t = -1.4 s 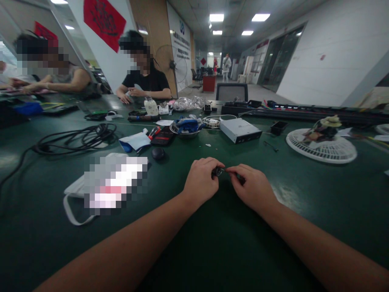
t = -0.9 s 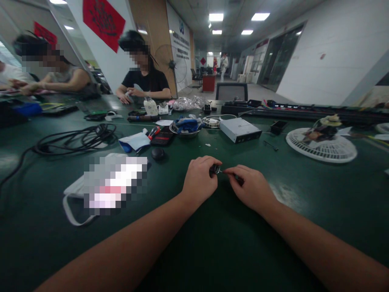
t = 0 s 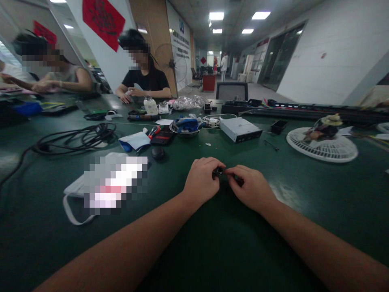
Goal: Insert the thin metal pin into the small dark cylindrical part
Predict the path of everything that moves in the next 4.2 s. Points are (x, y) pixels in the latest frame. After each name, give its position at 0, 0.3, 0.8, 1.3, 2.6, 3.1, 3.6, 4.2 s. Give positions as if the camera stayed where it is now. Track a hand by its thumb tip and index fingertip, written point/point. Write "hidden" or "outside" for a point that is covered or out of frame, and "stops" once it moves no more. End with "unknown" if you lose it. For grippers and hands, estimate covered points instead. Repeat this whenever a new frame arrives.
small dark cylindrical part: (218, 172) (217, 170) (214, 166) (213, 165) (221, 172) (221, 174) (221, 174) (215, 167)
thin metal pin tool with dark handle: (236, 178) (236, 177) (234, 178) (229, 183) (240, 168) (241, 167) (237, 169) (236, 173)
left hand: (214, 175)/(226, 170) (214, 174)/(224, 168) (212, 171)/(218, 158) (210, 170)/(218, 160) (224, 176)/(230, 167) (224, 177)/(233, 170) (222, 176)/(232, 170) (213, 171)/(221, 163)
right hand: (231, 177)/(223, 174) (230, 178)/(223, 175) (229, 178)/(221, 174) (224, 185)/(218, 181) (229, 173)/(230, 174) (228, 173)/(231, 171) (229, 172)/(231, 170) (230, 175)/(224, 172)

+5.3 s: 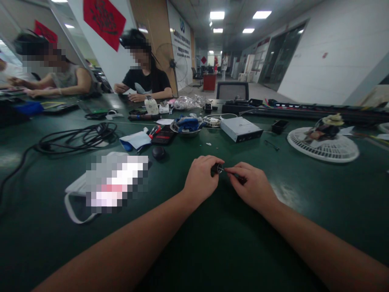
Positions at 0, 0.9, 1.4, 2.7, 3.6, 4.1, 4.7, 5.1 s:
small dark cylindrical part: (216, 169) (216, 168) (217, 170) (216, 165) (220, 172) (222, 173) stops
thin metal pin tool with dark handle: (236, 175) (236, 175) (236, 178) (231, 181) (239, 171) (241, 169) stops
left hand: (215, 172)/(223, 165) (214, 172)/(223, 164) (215, 172)/(224, 165) (215, 170)/(221, 158) (223, 175)/(226, 164) (226, 179)/(231, 170) (224, 178)/(232, 172) (224, 178)/(233, 173)
right hand: (231, 175)/(224, 172) (232, 175)/(225, 172) (231, 177)/(223, 174) (228, 179)/(222, 170) (232, 174)/(227, 170) (232, 173)/(230, 170) (231, 174)/(230, 174) (229, 174)/(233, 173)

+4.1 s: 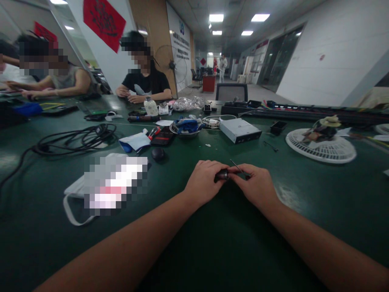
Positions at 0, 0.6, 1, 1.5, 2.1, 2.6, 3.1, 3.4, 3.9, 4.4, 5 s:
small dark cylindrical part: (221, 174) (221, 175) (221, 176) (222, 177) (222, 176) (221, 176) (214, 168) (216, 171) (215, 170) (215, 169) (216, 171)
thin metal pin tool with dark handle: (240, 170) (240, 170) (239, 169) (238, 170) (238, 170) (236, 171) (235, 173) stops
left hand: (225, 180)/(230, 171) (223, 179)/(231, 173) (223, 179)/(232, 174) (221, 180)/(233, 173) (223, 179)/(233, 170) (223, 177)/(231, 172) (213, 171)/(220, 163) (214, 173)/(222, 167) stops

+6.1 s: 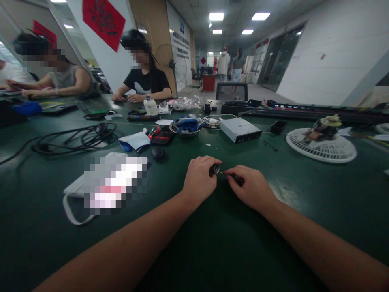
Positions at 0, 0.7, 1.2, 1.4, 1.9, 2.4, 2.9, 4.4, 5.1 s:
thin metal pin tool with dark handle: (235, 177) (236, 176) (236, 172) (237, 173) (229, 183) (233, 178) (240, 171) stops
left hand: (213, 172)/(223, 165) (215, 173)/(224, 166) (214, 173)/(223, 165) (217, 174)/(225, 166) (212, 169)/(217, 158) (214, 170)/(219, 160) (221, 175)/(226, 167) (222, 176)/(227, 168) (224, 178)/(230, 171)
right hand: (230, 177)/(224, 174) (230, 177)/(224, 174) (233, 173)/(229, 172) (231, 174)/(227, 172) (223, 185)/(216, 172) (227, 180)/(222, 175) (230, 173)/(225, 168) stops

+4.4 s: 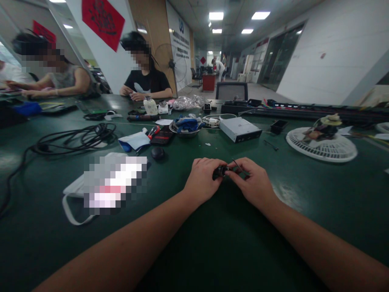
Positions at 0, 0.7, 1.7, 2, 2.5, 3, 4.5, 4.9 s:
thin metal pin tool with dark handle: (241, 168) (241, 168) (234, 177) (238, 172) stops
left hand: (222, 176)/(227, 168) (224, 178)/(230, 171) (223, 181)/(228, 174) (225, 180)/(230, 172) (225, 180)/(230, 170) stops

